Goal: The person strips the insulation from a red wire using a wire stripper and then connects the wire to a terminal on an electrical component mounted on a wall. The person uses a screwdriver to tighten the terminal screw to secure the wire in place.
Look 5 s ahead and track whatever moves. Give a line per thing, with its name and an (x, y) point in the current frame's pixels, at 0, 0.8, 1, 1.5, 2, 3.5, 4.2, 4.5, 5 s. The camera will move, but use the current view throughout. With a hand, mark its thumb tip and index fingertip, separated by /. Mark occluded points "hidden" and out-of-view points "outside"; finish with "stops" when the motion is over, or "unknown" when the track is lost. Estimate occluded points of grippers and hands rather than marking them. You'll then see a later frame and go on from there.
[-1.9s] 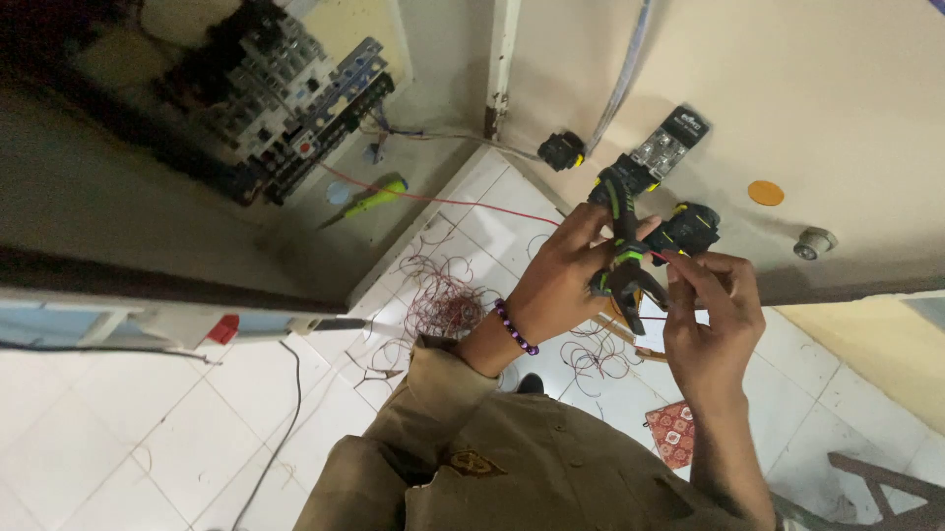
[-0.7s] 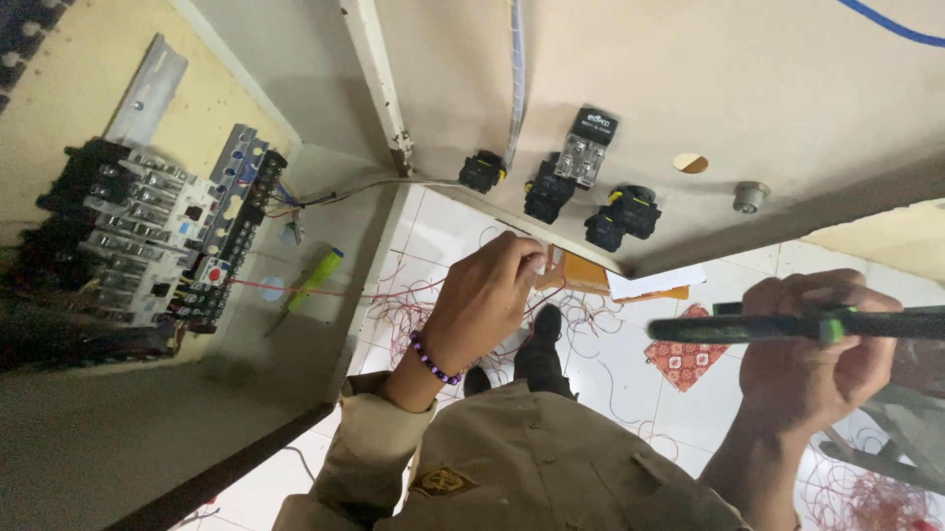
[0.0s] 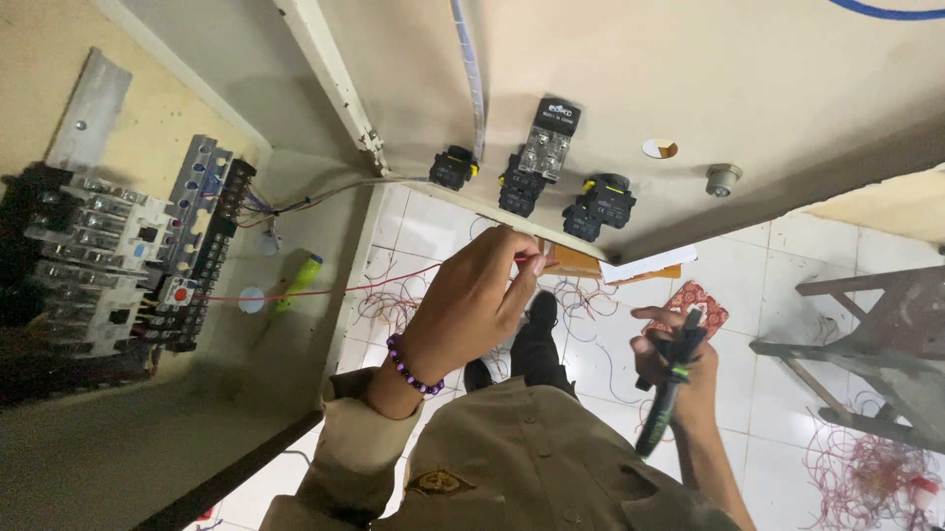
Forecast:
black and green pliers: (675, 369) (599, 382) (587, 417) (577, 402) (578, 375) (576, 384) (611, 347) (555, 344) (544, 332)
long red wire: (369, 285) (369, 316) (378, 309) (393, 312) (390, 311) (385, 322) (370, 335) (371, 335) (337, 346)
left hand: (545, 267)/(541, 251) (513, 299)/(508, 287) (528, 307)/(516, 297) (537, 319)/(527, 310) (547, 334)/(544, 320) (527, 373)/(575, 350) (525, 346)/(536, 353) (520, 339)/(535, 353) (506, 356)/(466, 331)
right hand: (630, 336)/(642, 310) (604, 399)/(597, 390) (592, 434)/(580, 420) (578, 418)/(550, 427) (578, 389)/(577, 404) (571, 399)/(565, 419) (573, 374)/(565, 354) (521, 380)/(551, 382) (513, 357)/(525, 358)

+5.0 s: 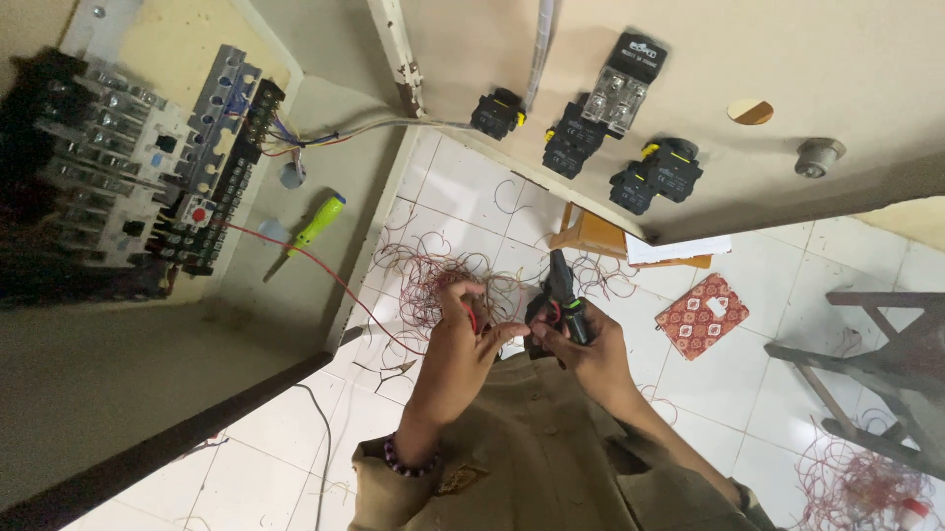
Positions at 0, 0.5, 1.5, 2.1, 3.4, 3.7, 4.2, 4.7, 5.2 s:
black and green pliers: (567, 305) (553, 294) (598, 311) (583, 341) (579, 345) (574, 362) (570, 379) (668, 367) (630, 354)
long red wire: (351, 292) (369, 292) (379, 286) (389, 267) (386, 274) (394, 259) (396, 269) (384, 285) (394, 293)
left hand: (525, 325)/(485, 294) (528, 355)/(520, 337) (537, 323)/(536, 305) (538, 314)/(542, 295) (539, 314)/(542, 298) (536, 330)/(516, 358) (535, 348)/(516, 383) (462, 419)/(466, 402) (554, 365)/(567, 343)
right hand: (530, 327)/(543, 330) (525, 332)/(522, 316) (587, 326)/(566, 309) (574, 357)/(562, 347) (571, 364)/(580, 343) (562, 383)/(574, 355) (557, 390)/(570, 361) (658, 378)/(644, 393) (602, 375)/(591, 368)

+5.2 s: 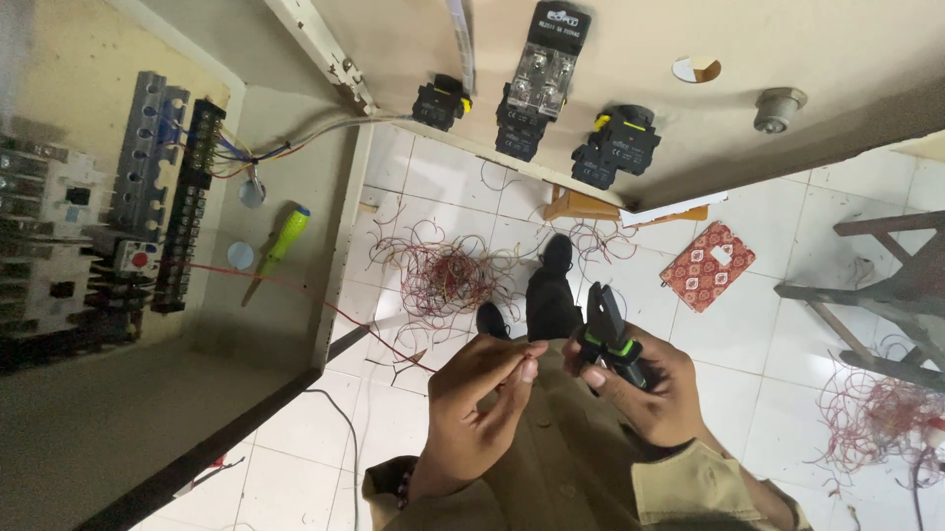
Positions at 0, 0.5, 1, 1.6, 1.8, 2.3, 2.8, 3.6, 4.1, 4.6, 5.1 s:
black and green pliers: (611, 342) (583, 369) (571, 376) (571, 374) (571, 374) (572, 375) (595, 402) (593, 388) (599, 383) (593, 337) (570, 307)
long red wire: (350, 317) (334, 328) (344, 320) (346, 322) (346, 322) (348, 314) (352, 326) (338, 314) (336, 330) (347, 320) (338, 329)
left hand: (529, 368)/(540, 344) (515, 347)/(511, 338) (526, 347)/(522, 337) (525, 345)/(517, 338) (520, 342)/(516, 338) (524, 351)/(499, 385) (536, 386)/(499, 419) (502, 383)/(520, 406) (515, 389)/(527, 382) (533, 371)/(524, 362) (529, 366)/(527, 347)
right hand: (584, 369)/(574, 361) (566, 384)/(555, 358) (554, 391)/(560, 382) (555, 388)/(553, 361) (555, 389)/(554, 371) (558, 393)/(563, 349) (587, 406)/(602, 384) (573, 409)/(563, 397) (581, 404)/(570, 398) (562, 377)/(554, 358) (541, 343)/(556, 348)

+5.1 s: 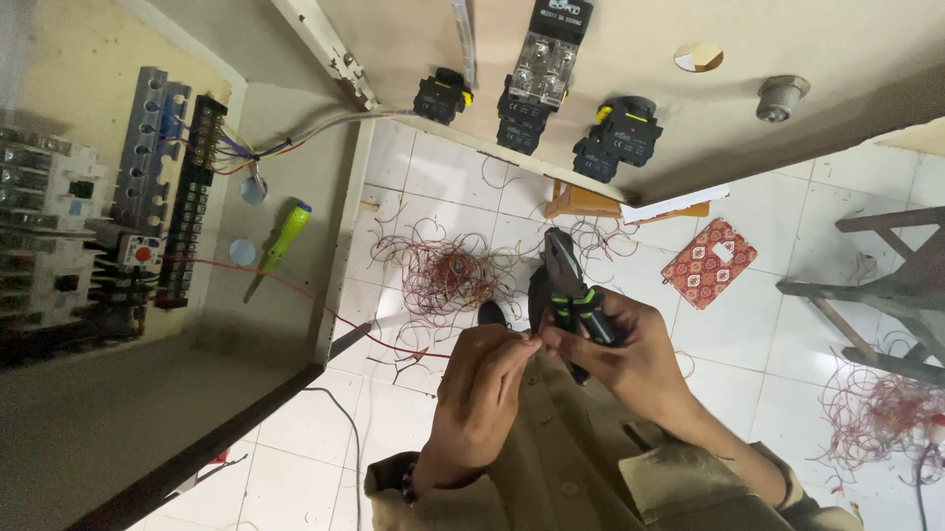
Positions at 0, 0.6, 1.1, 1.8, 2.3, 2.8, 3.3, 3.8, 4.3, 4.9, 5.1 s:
black and green pliers: (574, 298) (593, 302) (595, 356) (592, 362) (591, 360) (584, 368) (681, 359) (586, 395) (578, 398) stops
long red wire: (343, 319) (366, 293) (366, 265) (369, 266) (369, 264) (367, 261) (343, 317) (348, 309) (342, 315) stops
left hand: (534, 356)/(532, 336) (544, 361)/(540, 356) (537, 351)/(541, 338) (535, 352)/(537, 332) (533, 347)/(539, 332) (529, 342)/(506, 376) (469, 409)/(461, 437) (507, 374)/(492, 409) stops
right hand: (546, 333)/(561, 339) (566, 337)/(565, 329) (584, 378)/(579, 356) (583, 387)/(585, 357) (583, 386)/(585, 358) (572, 391)/(579, 359) (665, 367)/(656, 383) (574, 422)/(574, 413) stops

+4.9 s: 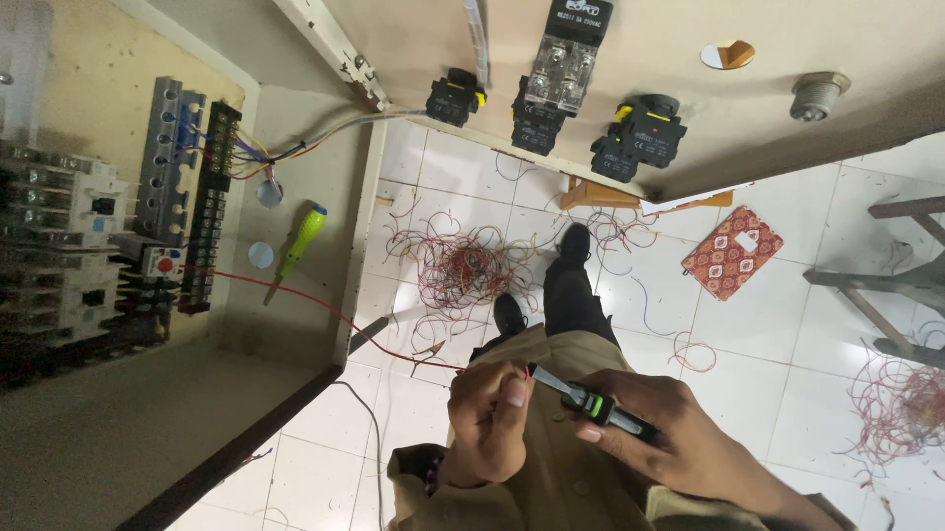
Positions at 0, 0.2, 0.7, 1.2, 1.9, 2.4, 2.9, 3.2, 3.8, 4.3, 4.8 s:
black and green pliers: (592, 403) (592, 404) (593, 409) (642, 390) (619, 418) (609, 418) (614, 421) (627, 450) (799, 365) (611, 353) (382, 227)
long red wire: (354, 326) (356, 328) (360, 321) (355, 328) (354, 336) (347, 337) (349, 342) (350, 352) (346, 370) (358, 360) (323, 373)
left hand: (521, 382)/(502, 412) (520, 383)/(504, 414) (530, 381)/(498, 421) (508, 397)/(511, 400) (516, 399)/(478, 418) (525, 408)/(481, 423) (536, 403)/(491, 429) (543, 415)/(498, 446) (479, 423)/(447, 459) (516, 408)/(475, 438) (491, 427)/(498, 450)
right hand: (582, 432)/(580, 420) (583, 433)/(584, 422) (582, 429)/(586, 395) (629, 407)/(623, 376) (608, 451)/(601, 412) (607, 454)/(613, 422) (613, 455)/(629, 430) (636, 480)/(656, 482) (787, 390)/(776, 387) (609, 375)/(626, 373) (396, 238)/(416, 236)

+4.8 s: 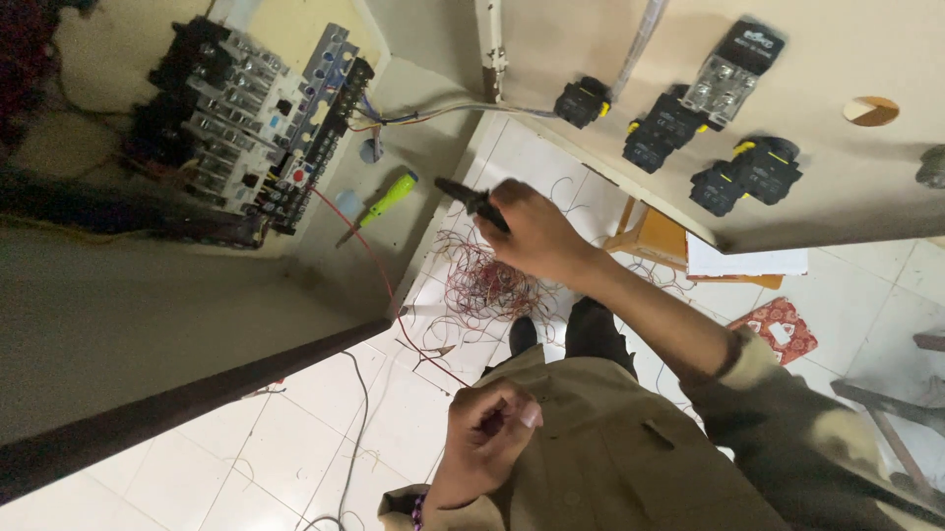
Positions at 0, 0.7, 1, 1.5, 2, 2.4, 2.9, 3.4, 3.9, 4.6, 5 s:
black and green pliers: (475, 202) (440, 152) stops
long red wire: (396, 313) (368, 304) (375, 276) (475, 228) (518, 197) (503, 146) (457, 146) (477, 140) (469, 147) (476, 155) (488, 168)
lime green screwdriver: (381, 205) (381, 205) (372, 201) (737, 309) (718, 289) (752, 233) (800, 163) (823, 145) (810, 145) (918, 190) (838, 147)
left hand: (536, 405)/(536, 428) (495, 389)/(510, 398) (488, 380)/(509, 357) (672, 214)/(710, 196) (746, 176)/(747, 167) (798, 96)/(799, 101) (772, 62)/(782, 56) (781, 33)/(796, 20) (764, 45)/(789, 15) (745, 61)/(762, 42) (728, 69)/(781, 50)
right hand: (479, 218)/(496, 222) (422, 214)/(385, 188) (419, 222)/(395, 190) (736, 351)/(728, 331) (727, 325)/(715, 312) (738, 266)/(770, 267) (802, 195)/(783, 202) (805, 177)/(830, 184) (784, 180)/(809, 169) (917, 152)/(918, 170) (820, 95)/(815, 117)

